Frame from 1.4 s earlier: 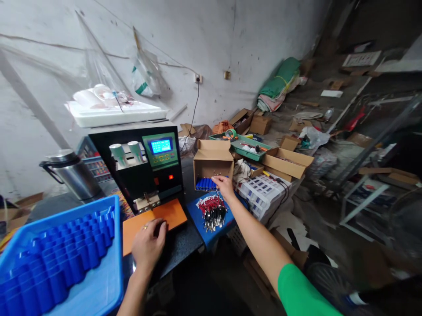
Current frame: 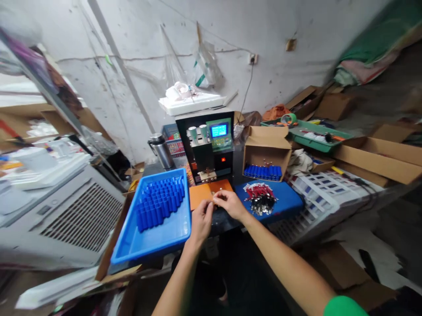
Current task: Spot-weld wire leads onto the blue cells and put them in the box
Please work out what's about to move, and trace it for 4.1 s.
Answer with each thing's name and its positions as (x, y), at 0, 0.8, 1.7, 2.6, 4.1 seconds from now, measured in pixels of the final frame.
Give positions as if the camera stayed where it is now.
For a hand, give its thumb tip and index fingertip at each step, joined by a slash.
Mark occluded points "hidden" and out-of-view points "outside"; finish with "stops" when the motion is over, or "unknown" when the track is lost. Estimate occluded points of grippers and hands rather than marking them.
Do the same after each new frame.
red and black wire lead: (215, 197) (224, 207) (221, 185) (213, 181) (216, 187)
left hand: (214, 203)/(216, 205) (173, 212)/(175, 203) (215, 188)/(214, 186) stops
right hand: (213, 198)/(215, 200) (220, 206)/(222, 212) (221, 181)/(221, 184) (211, 179)/(211, 182) (215, 185)/(218, 190)

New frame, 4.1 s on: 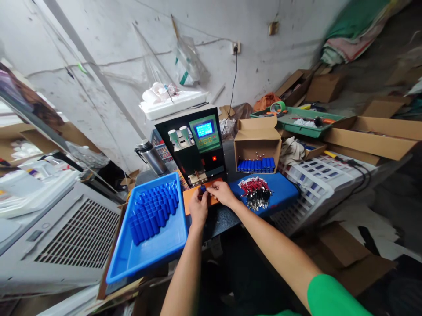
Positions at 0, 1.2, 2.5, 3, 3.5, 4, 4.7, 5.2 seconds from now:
left hand: (207, 190)/(206, 187) (207, 197)/(208, 197) (207, 190)/(207, 190) stops
right hand: (207, 188)/(211, 192) (206, 194)/(208, 194) (211, 183)/(214, 186) (204, 183)/(206, 187) stops

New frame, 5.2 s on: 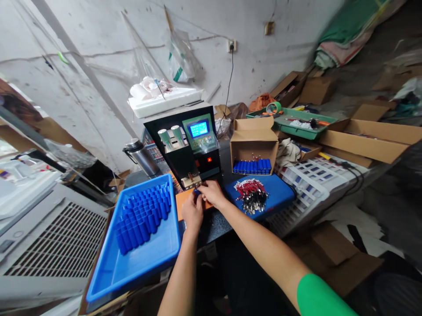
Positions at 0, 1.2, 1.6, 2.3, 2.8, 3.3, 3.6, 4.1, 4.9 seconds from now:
blue cylindrical cell: (196, 192) (197, 192) (197, 191) (205, 195) (247, 167) (254, 158) hidden hidden hidden
right hand: (196, 185)/(199, 189) (194, 185)/(200, 188) (197, 182)/(201, 188) (199, 197)/(202, 199) (245, 168)/(244, 161) (257, 163)/(253, 158) (258, 165)/(254, 157) (240, 191)/(239, 193) (239, 176)/(239, 177)

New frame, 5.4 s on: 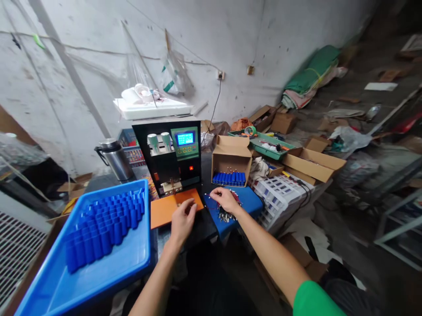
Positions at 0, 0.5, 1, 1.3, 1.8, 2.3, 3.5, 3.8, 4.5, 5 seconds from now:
blue cylindrical cell: hidden hidden hidden hidden hidden hidden (167, 203) (175, 202) stops
red and black wire lead: (209, 196) (205, 203) (211, 199) (203, 205) (193, 213) (187, 223) (199, 212) (198, 207) (182, 196) (180, 195)
left hand: (196, 204)/(195, 200) (202, 207)/(201, 207) (191, 226)/(191, 222) (191, 224)/(192, 222) (192, 217)/(193, 219) (181, 226)/(182, 225) (173, 204)/(167, 198) (182, 202)/(180, 202) (182, 202)/(179, 196) (181, 203)/(179, 197)
right hand: (211, 194)/(210, 197) (206, 197)/(206, 199) (213, 189)/(214, 191) (204, 194)/(205, 197) (194, 206)/(195, 209) (189, 219)/(191, 223) (198, 206)/(200, 210) (199, 204)/(199, 208) (181, 194)/(181, 197) (177, 195)/(177, 198)

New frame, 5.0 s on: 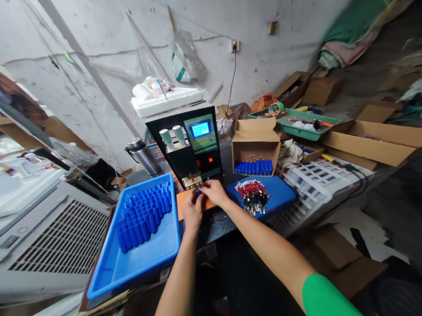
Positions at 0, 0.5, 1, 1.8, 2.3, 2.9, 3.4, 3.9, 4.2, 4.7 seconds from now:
red and black wire lead: (201, 186) (201, 187) (201, 186) (207, 194) (208, 198) (205, 199) (212, 192) (210, 191) (207, 190) (202, 187)
left hand: (203, 194)/(200, 188) (202, 193)/(200, 187) (203, 193)/(201, 188) (201, 195)/(198, 190) (209, 205)/(210, 207) (202, 204)/(203, 201) (203, 199)/(202, 191) (204, 194)/(204, 195) (203, 194)/(203, 192) (200, 195)/(200, 190)
right hand: (198, 186)/(198, 189) (198, 186)/(198, 189) (198, 186)/(198, 188) (206, 188)/(209, 194) (206, 189)/(209, 194) (206, 195)/(208, 197) (209, 187)/(213, 191) (208, 185)/(212, 190) (204, 184)/(208, 189) (197, 186)/(202, 190)

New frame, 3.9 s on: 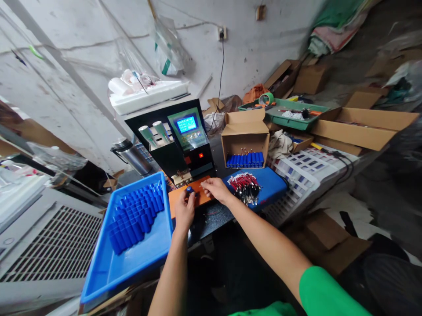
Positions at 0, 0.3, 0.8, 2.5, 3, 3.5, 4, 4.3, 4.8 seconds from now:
blue cylindrical cell: (189, 190) (189, 190) (189, 189) (190, 191) (190, 188) (201, 187) (244, 153) (244, 153) hidden
red and black wire lead: (200, 188) (197, 188) (192, 185) hidden (194, 185) hidden hidden hidden hidden
right hand: (198, 182)/(202, 187) (194, 181)/(198, 186) (188, 184)/(192, 188) (186, 184)/(191, 187) (190, 184)/(192, 188) (204, 181)/(203, 186) (245, 158)/(241, 153) (246, 159)/(242, 153) (221, 190)/(222, 188)

